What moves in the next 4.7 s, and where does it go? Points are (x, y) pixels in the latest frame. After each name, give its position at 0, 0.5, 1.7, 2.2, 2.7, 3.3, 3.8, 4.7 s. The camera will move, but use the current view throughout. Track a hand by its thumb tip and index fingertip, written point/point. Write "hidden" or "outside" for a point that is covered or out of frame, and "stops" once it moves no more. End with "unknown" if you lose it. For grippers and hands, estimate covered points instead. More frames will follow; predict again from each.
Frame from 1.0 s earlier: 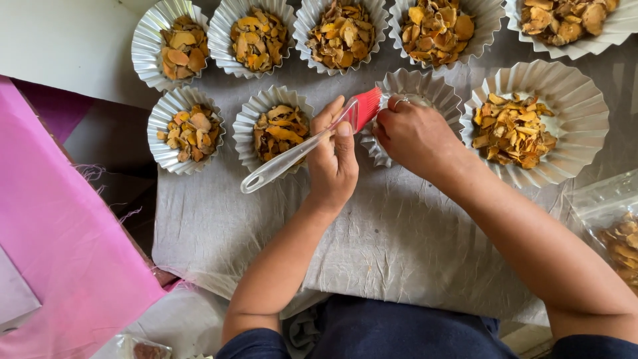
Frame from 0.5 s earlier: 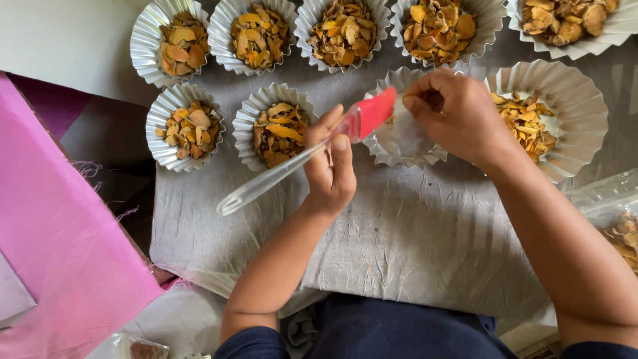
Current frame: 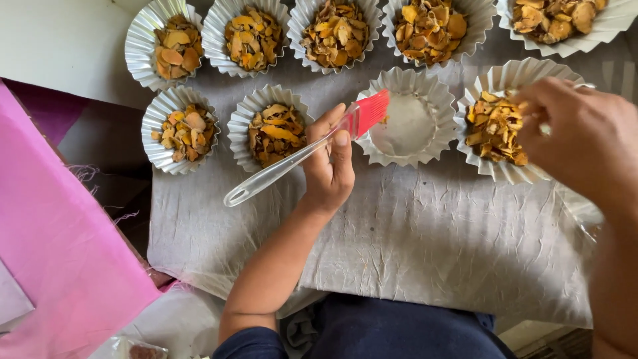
red silicone brush with clear handle: (310, 148) (301, 144) (304, 151) (300, 149) (300, 149) (291, 151) (289, 34) (312, 19)
left hand: (343, 138)/(339, 109) (333, 128)/(328, 98) (334, 136)/(333, 106) (331, 131)/(328, 103) (331, 131)/(328, 103) (323, 139)/(317, 114) (249, 71)/(251, 54) (343, 67)/(337, 47)
right hand: (532, 113)/(516, 103) (389, 121)/(392, 125) (420, 120)/(417, 120) (402, 105)/(406, 105) (401, 114)/(398, 120) (485, 114)/(477, 86) (522, 177)/(527, 150) (430, 174)/(422, 135)

